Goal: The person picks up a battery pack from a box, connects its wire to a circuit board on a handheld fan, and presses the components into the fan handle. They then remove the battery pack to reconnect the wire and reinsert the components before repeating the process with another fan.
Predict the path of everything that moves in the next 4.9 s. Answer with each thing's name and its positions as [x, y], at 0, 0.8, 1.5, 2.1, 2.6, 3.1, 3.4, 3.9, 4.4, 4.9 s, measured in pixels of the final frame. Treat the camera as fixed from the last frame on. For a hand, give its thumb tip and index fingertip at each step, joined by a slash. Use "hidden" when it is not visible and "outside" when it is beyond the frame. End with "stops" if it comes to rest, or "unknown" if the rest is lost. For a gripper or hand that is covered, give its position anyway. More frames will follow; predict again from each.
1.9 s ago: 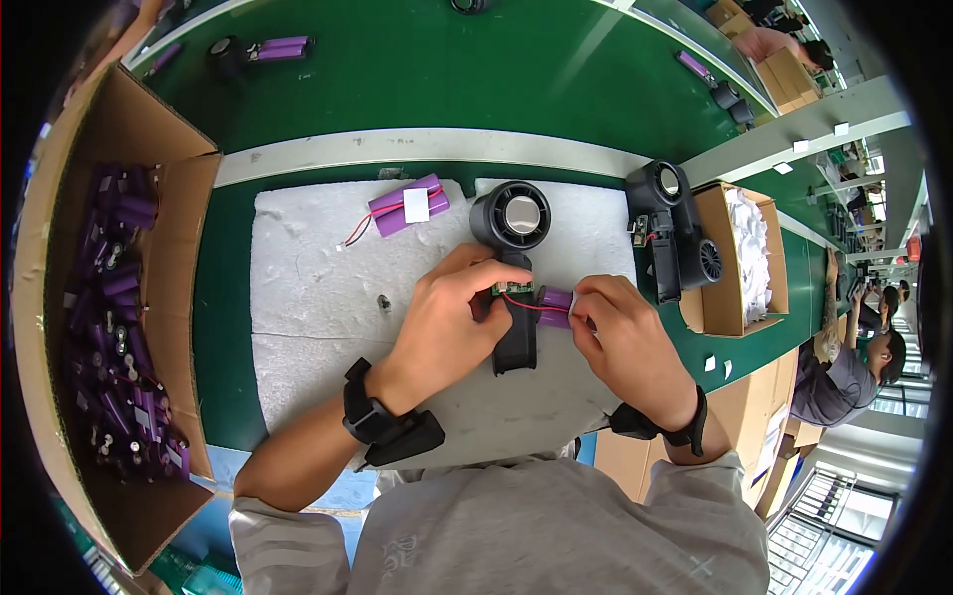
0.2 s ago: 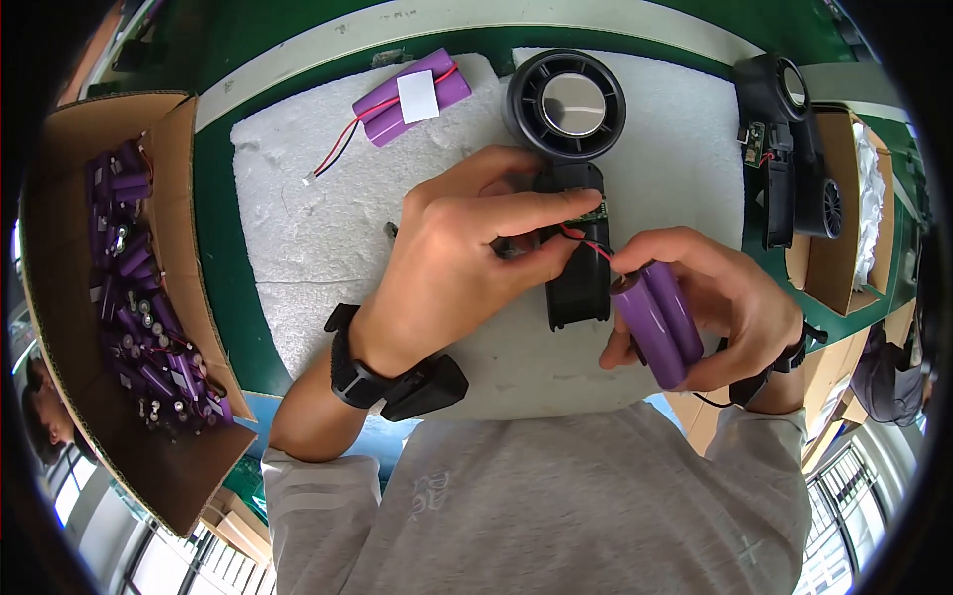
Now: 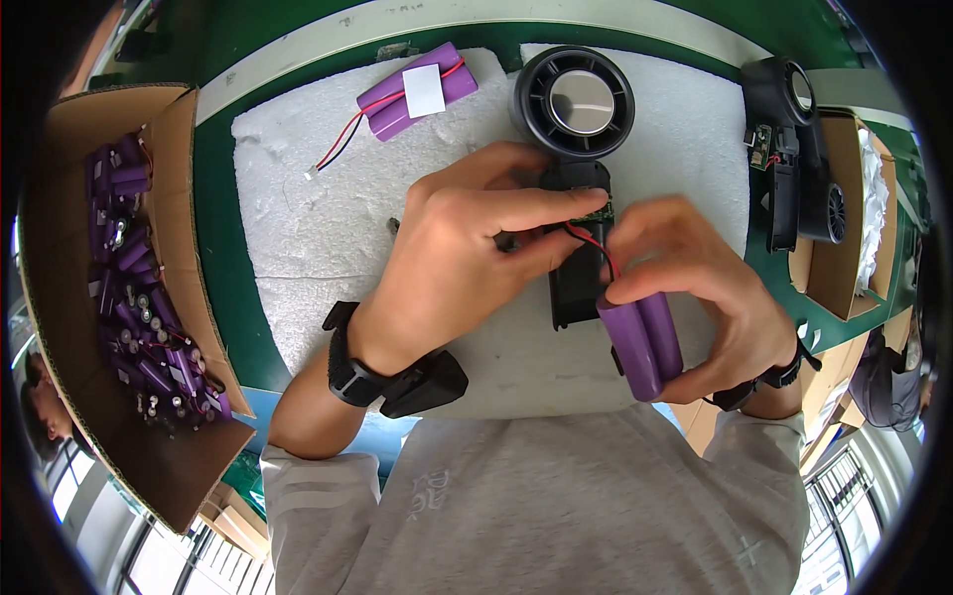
black handheld fan: [576, 183] [569, 183] [564, 182] [564, 186] [548, 182] [563, 190] [568, 201] [583, 209] [592, 171] hidden
purple battery pack: [642, 341] [577, 319] [567, 295] [559, 284] [537, 263] [556, 282] [564, 310] [577, 326] [571, 282] hidden
left hand: [544, 240]/[588, 190] [547, 237]/[592, 197] [553, 236]/[594, 199] [546, 237]/[586, 198] [554, 279]/[591, 207] [566, 285]/[600, 215] [588, 275]/[612, 206] [584, 268]/[608, 203] [588, 232]/[606, 159] [386, 110]/[369, 69]
right hand: [648, 395]/[611, 292] [594, 354]/[593, 281] [600, 344]/[609, 281] [591, 327]/[604, 283] [592, 339]/[607, 249] [599, 286]/[612, 230] [602, 239]/[610, 219] [602, 253]/[609, 234] [585, 288]/[608, 202] [782, 118]/[815, 66]

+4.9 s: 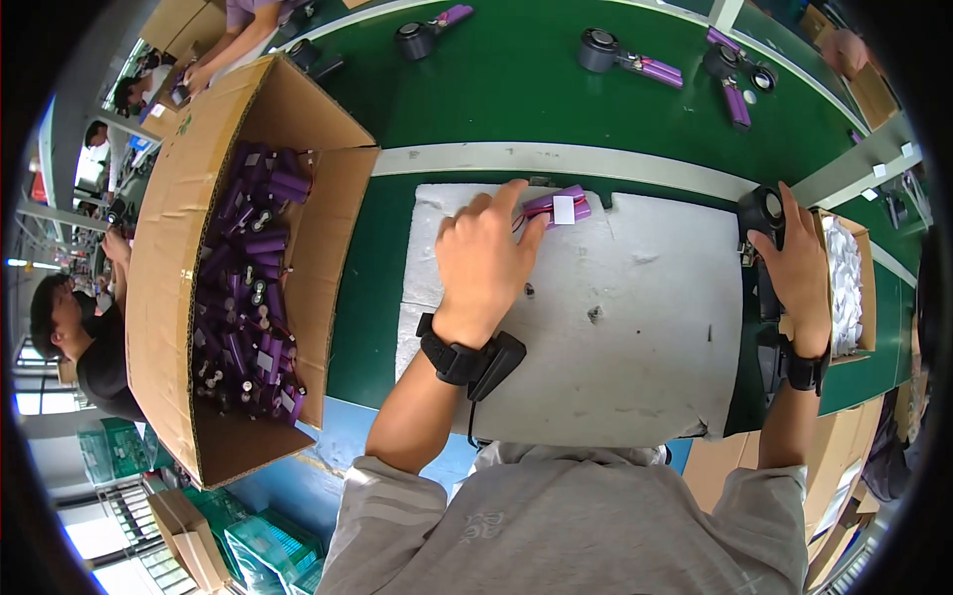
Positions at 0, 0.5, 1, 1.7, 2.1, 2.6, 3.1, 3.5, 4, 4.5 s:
black handheld fan: [761, 235] [764, 238] [647, 271] [640, 272] stops
purple battery pack: [555, 208] [569, 208] [603, 203] [664, 326] [658, 333] [657, 332] [685, 313] [706, 320] hidden hidden
left hand: [526, 215]/[521, 186] [552, 197]/[563, 185] [582, 252]/[596, 233] [604, 320]/[608, 293] [608, 326]/[627, 301] [613, 322]/[628, 290] [608, 328]/[617, 308] [606, 325]/[615, 307] [627, 311]/[630, 302] [619, 314]/[629, 300]
right hand: [763, 226]/[784, 178] [765, 203]/[784, 168] [645, 256]/[666, 189] [636, 311]/[653, 294] [632, 320]/[643, 299] [639, 324]/[637, 301] [647, 319]/[656, 297] [660, 304]/[659, 293] [642, 313]/[642, 294] [639, 326]/[640, 315]

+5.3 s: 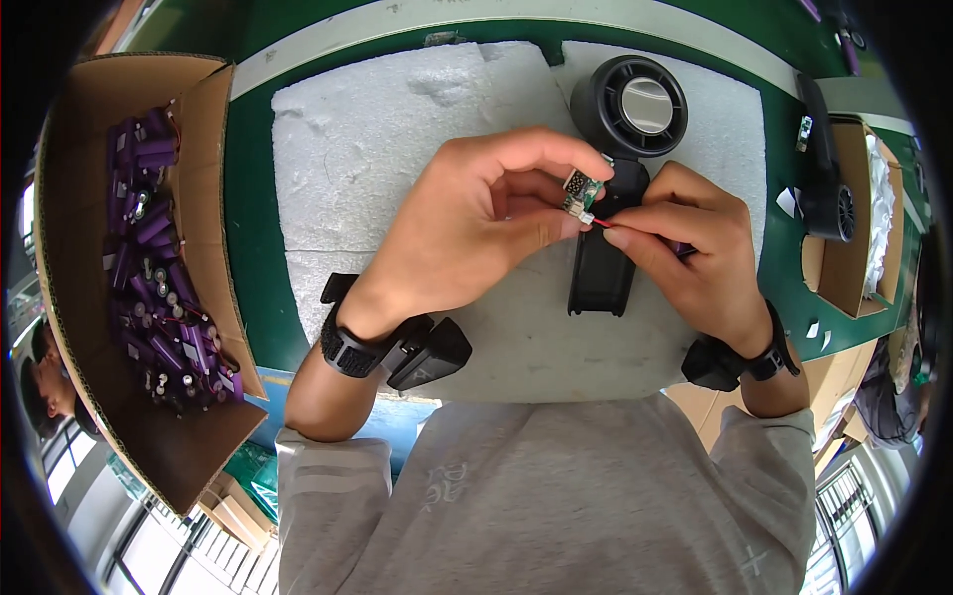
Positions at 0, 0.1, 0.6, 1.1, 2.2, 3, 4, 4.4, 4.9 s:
purple battery pack: [681, 247] [682, 247] [683, 250] [687, 234] [673, 255] [672, 267] [688, 246] stops
left hand: [576, 227]/[605, 174] [576, 227]/[602, 170] [577, 218]/[600, 161] [571, 212]/[610, 165] [596, 225]/[604, 167] [585, 223]/[581, 203] [584, 229]/[602, 172] [586, 231]/[602, 174] [593, 209]/[620, 173]
right hand: [614, 237]/[614, 222] [614, 235]/[617, 220] [617, 227]/[625, 216] [616, 212]/[639, 164] [631, 194]/[641, 170] [630, 204]/[650, 188] [634, 209]/[639, 187] stops

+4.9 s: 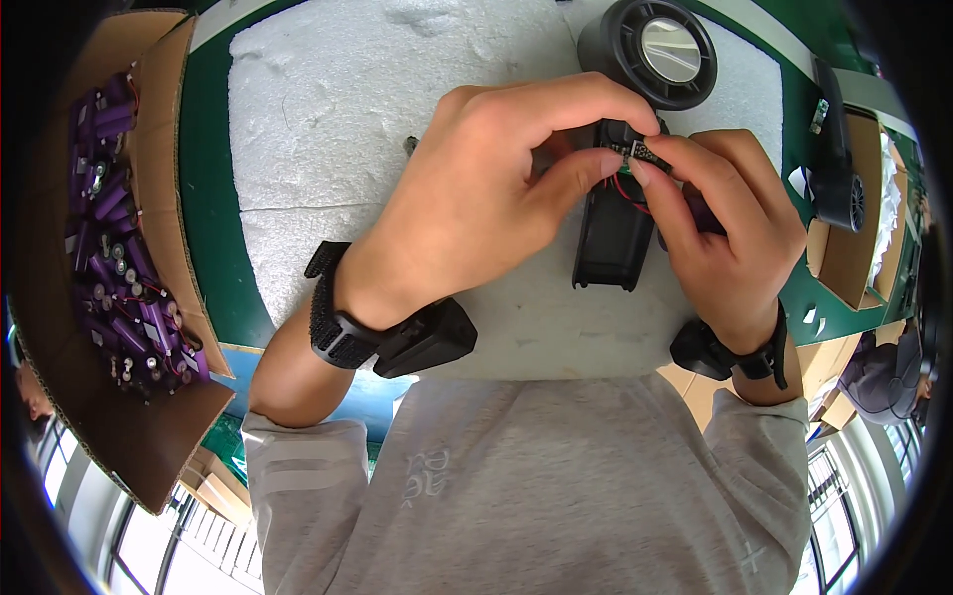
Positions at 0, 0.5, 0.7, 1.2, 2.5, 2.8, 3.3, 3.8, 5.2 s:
black handheld fan: [631, 137] [636, 130] [636, 129] [609, 94] [601, 95] [604, 89] [601, 104] [603, 97] [607, 95]
purple battery pack: [706, 217] [698, 217] [697, 245] [718, 183] [685, 151] stops
left hand: [599, 162]/[633, 124] [595, 156]/[647, 147] [591, 154]/[643, 141] [565, 144]/[621, 105] [552, 140]/[612, 105] [556, 138]/[615, 104] [559, 157]/[610, 119] [564, 146]/[616, 108] [574, 139]/[622, 110]
right hand: [647, 161]/[658, 135] [639, 208]/[664, 147] [665, 277]/[674, 170] [715, 202]/[697, 152] [698, 183]/[707, 169] [705, 182]/[717, 168] [693, 199]/[701, 190] [720, 183]/[734, 174] [824, 170]/[817, 108]

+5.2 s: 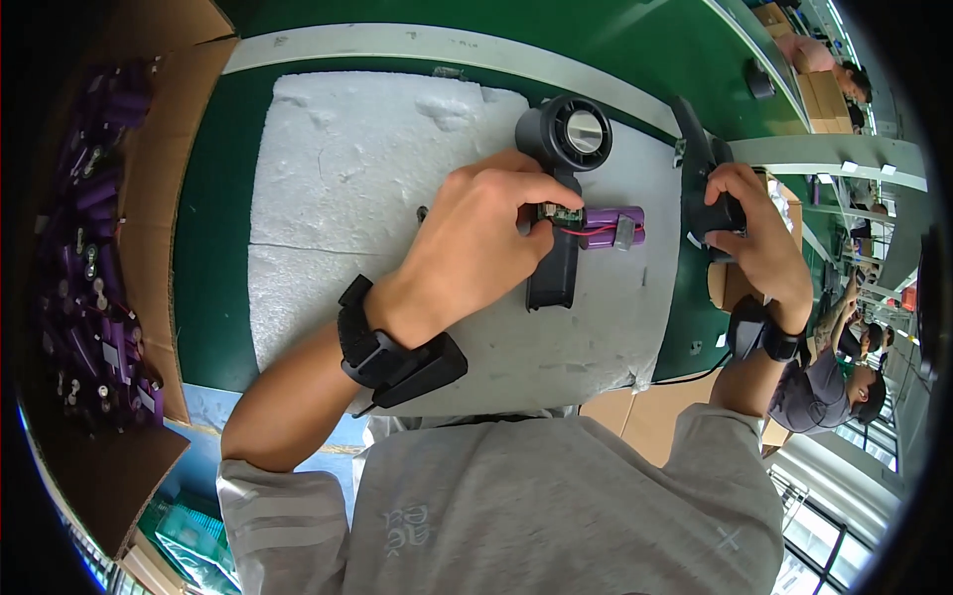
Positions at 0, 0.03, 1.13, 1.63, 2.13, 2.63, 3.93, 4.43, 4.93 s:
black handheld fan: [558, 193] [561, 197] [569, 187] [571, 188] [568, 188] [566, 191] [571, 171] [577, 171] [598, 187]
purple battery pack: [612, 228] [612, 228] [616, 297] [579, 302] [579, 276] [572, 262] [575, 208] [585, 202] [598, 258]
black handheld fan: [700, 181] [700, 189] [699, 203] stops
left hand: [532, 225]/[568, 204] [534, 226]/[569, 205] [535, 238]/[564, 202] [540, 241]/[567, 206] [539, 236]/[566, 204] [535, 224]/[563, 204] [530, 280]/[561, 211] [525, 278]/[555, 211] [540, 275]/[566, 217]
right hand: [713, 228]/[707, 184] [715, 240]/[708, 202] [628, 367]/[574, 260] [569, 350]/[556, 283] [576, 332]/[579, 278] [570, 332]/[574, 273] [558, 322]/[570, 255] [560, 326]/[566, 250] [553, 315]/[563, 242]

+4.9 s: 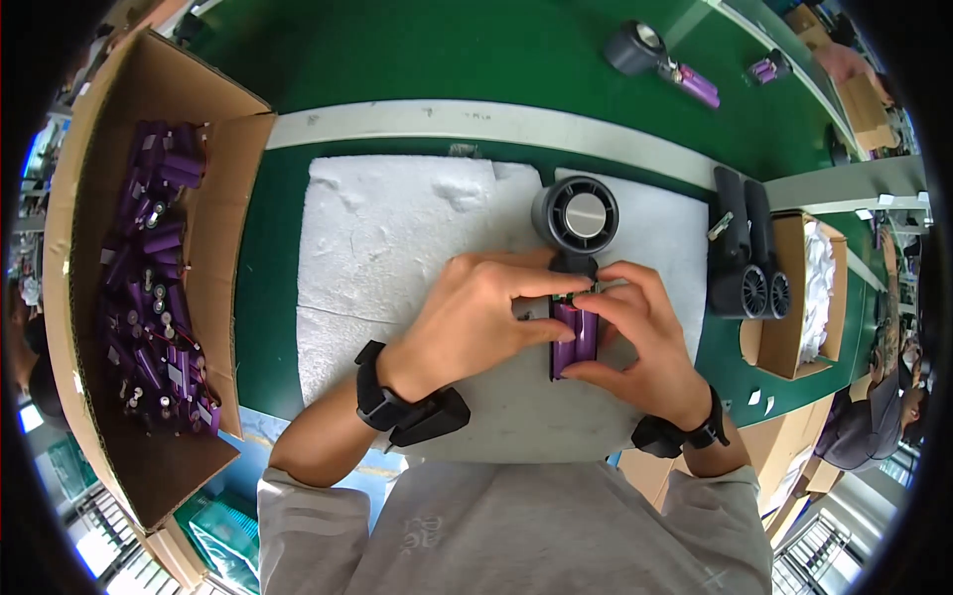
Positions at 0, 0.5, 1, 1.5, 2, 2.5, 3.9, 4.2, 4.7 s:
black handheld fan: [575, 269] [571, 280] outside outside outside outside hidden hidden hidden
purple battery pack: [575, 338] [568, 355] [577, 16] [577, 16] [577, 16] [577, 16] hidden hidden hidden
black handheld fan: [733, 250] [733, 250] [733, 250] [757, 223] [590, 275] [584, 263] [581, 267] [598, 286] [595, 284]
purple battery pack: hidden hidden hidden hidden hidden hidden [611, 345] [620, 364] [607, 368]
left hand: [556, 333]/[580, 278] [557, 324]/[584, 271] [537, 259]/[546, 204] [552, 247]/[555, 203] [266, 137]/[241, 114] [215, 132]/[206, 134] [556, 333]/[563, 294] [561, 329]/[587, 312] [530, 322]/[557, 317]
right hand: [571, 370]/[576, 303] [571, 377]/[568, 308] [694, 167]/[714, 139] [755, 173]/[763, 135] [599, 360]/[587, 329] [591, 330]/[594, 318] [587, 321]/[607, 315] [593, 341]/[608, 334] [579, 347]/[592, 333]

